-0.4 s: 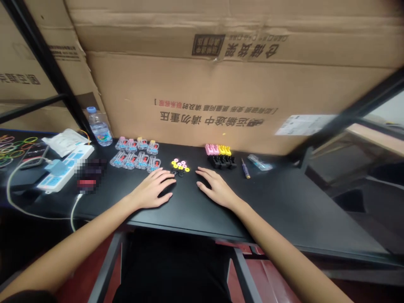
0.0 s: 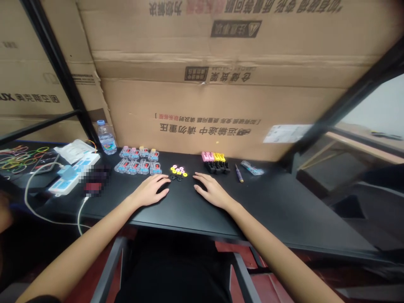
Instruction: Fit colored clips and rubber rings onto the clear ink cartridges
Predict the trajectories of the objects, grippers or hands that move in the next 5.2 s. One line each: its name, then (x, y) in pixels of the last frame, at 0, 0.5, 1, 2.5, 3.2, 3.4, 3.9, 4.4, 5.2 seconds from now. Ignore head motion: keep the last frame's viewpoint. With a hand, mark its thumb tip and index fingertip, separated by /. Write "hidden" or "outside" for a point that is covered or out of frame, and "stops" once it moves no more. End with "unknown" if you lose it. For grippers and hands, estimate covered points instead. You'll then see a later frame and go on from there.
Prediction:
left hand: (168, 189)/(171, 182) (169, 191)/(167, 177) (173, 191)/(167, 174) (129, 157)/(150, 154) (170, 188)/(173, 181) (171, 188)/(175, 176) (172, 171)/(178, 161) (172, 175)/(174, 176) (158, 157)/(162, 156)
right hand: (195, 185)/(191, 176) (195, 185)/(192, 176) (192, 188)/(193, 176) (229, 166)/(209, 159) (190, 186)/(188, 174) (189, 184)/(187, 173) (182, 177)/(181, 166) (186, 173)/(180, 169) (189, 171)/(183, 165)

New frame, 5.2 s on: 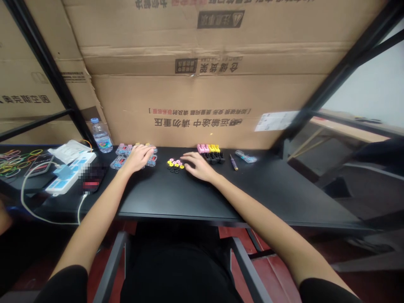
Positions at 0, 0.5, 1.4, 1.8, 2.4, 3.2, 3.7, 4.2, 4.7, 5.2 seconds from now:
black plastic clip: (204, 158) (204, 158) (204, 158) (204, 158) (204, 157) (195, 160) (184, 165) (191, 156) (189, 156) (183, 167)
left hand: (154, 152)/(158, 152) (157, 164)/(157, 166) (157, 161)/(156, 154) (159, 164)/(158, 156) (161, 169)/(160, 155) (159, 167)/(159, 156) (175, 171)/(179, 167) (172, 167)/(173, 165) (176, 168)/(179, 167) (173, 161)/(175, 161)
right hand: (186, 164)/(179, 159) (225, 146)/(221, 145) (212, 151)/(208, 151) (209, 152)/(205, 152) (201, 157)/(200, 157) (186, 159)/(190, 161) (178, 172)/(181, 165) (186, 158)/(188, 152) (185, 157)/(186, 151) (182, 160)/(180, 159)

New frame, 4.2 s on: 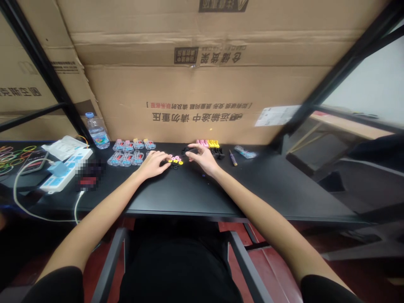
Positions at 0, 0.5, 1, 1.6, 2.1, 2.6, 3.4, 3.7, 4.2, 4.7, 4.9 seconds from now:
black plastic clip: (190, 151) (188, 152) (182, 162) (179, 166) (178, 157) (178, 159) (176, 156) (176, 154) (173, 157) (170, 153) (170, 157)
left hand: (171, 163)/(172, 161) (176, 163)/(178, 163) (172, 157)/(174, 156) (176, 160)/(178, 158) (175, 159)/(174, 156) (174, 160)/(174, 161) (172, 157)/(171, 157) (176, 163)/(175, 162) (174, 159)/(172, 158) (174, 159)/(171, 149) (174, 159)/(172, 148)
right hand: (185, 153)/(188, 147) (184, 153)/(185, 146) (181, 156)/(180, 154) (177, 159)/(176, 157) (179, 160)/(180, 150) (180, 159)/(179, 149) (179, 158)/(187, 157) (178, 157)/(184, 158) (175, 160)/(176, 158) (181, 153)/(181, 153) (178, 157)/(178, 154)

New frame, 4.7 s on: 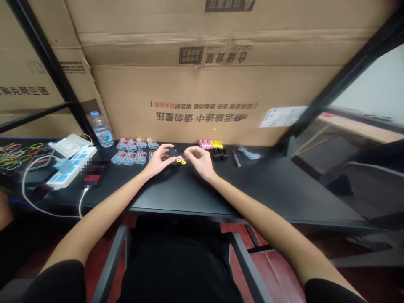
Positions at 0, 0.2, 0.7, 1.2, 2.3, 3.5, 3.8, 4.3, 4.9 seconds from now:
left hand: (176, 159)/(174, 149) (176, 159)/(175, 148) (177, 160)/(177, 149) (179, 166)/(179, 152) (173, 153)/(177, 152) (173, 158)/(172, 150) (171, 158)/(172, 145) (169, 157)/(173, 146) (174, 161)/(177, 149)
right hand: (184, 152)/(183, 152) (181, 156)/(180, 154) (179, 158)/(178, 157) (180, 157)/(180, 156) (180, 160)/(178, 155) (177, 167)/(173, 165) (177, 167)/(174, 165) (177, 168)/(176, 167) (178, 161)/(180, 161)

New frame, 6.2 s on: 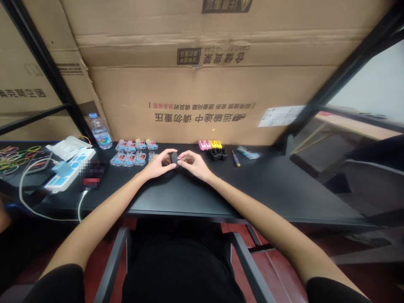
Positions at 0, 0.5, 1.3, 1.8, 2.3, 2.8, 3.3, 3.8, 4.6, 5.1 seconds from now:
black plastic clip: (174, 157) (174, 160) (178, 158) (185, 158) (184, 160) (186, 152) (184, 151) (184, 154) (183, 160) (183, 160)
clear ink cartridge: (152, 157) (152, 157) (152, 157) (152, 157) (152, 157) (155, 158) (158, 157) (164, 156) (173, 157) (173, 157)
left hand: (176, 166)/(177, 152) (175, 166)/(167, 160) (175, 165)/(166, 164) (173, 163)/(165, 166) (159, 164)/(156, 152) (160, 166)/(158, 152) (160, 165)/(162, 145) (167, 160)/(166, 143) (173, 165)/(171, 147) (173, 165)/(171, 150)
right hand: (177, 162)/(179, 159) (176, 165)/(176, 160) (177, 161)/(178, 159) (182, 154)/(183, 155) (183, 152)/(183, 155) (183, 155)/(182, 148) (182, 156)/(185, 147) (179, 160)/(181, 154) (179, 160)/(179, 155) (178, 162)/(178, 158)

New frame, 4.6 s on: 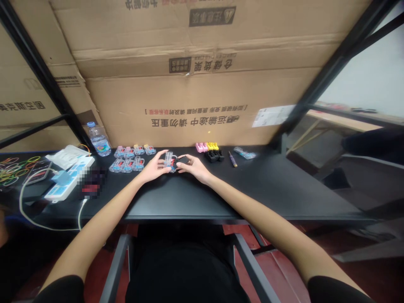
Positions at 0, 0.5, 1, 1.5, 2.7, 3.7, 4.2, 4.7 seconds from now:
black plastic clip: (181, 163) (181, 164) (180, 165) (180, 165) (184, 157) (175, 164) (176, 160) (176, 153)
clear ink cartridge: (170, 162) (169, 161) (170, 162) (170, 162) (173, 156) (172, 156) (175, 154) (171, 151)
left hand: (171, 169)/(168, 151) (171, 169)/(169, 154) (171, 170)/(169, 154) (172, 172)/(170, 155) (165, 154)/(167, 154) (172, 167)/(164, 168) (172, 165)/(163, 165) (169, 162)/(162, 164)
right hand: (177, 164)/(177, 159) (176, 166)/(175, 162) (176, 167)/(176, 162) (175, 167)/(175, 164) (179, 163)/(177, 153) (174, 166)/(174, 168) (175, 165)/(179, 169) (180, 157)/(180, 162)

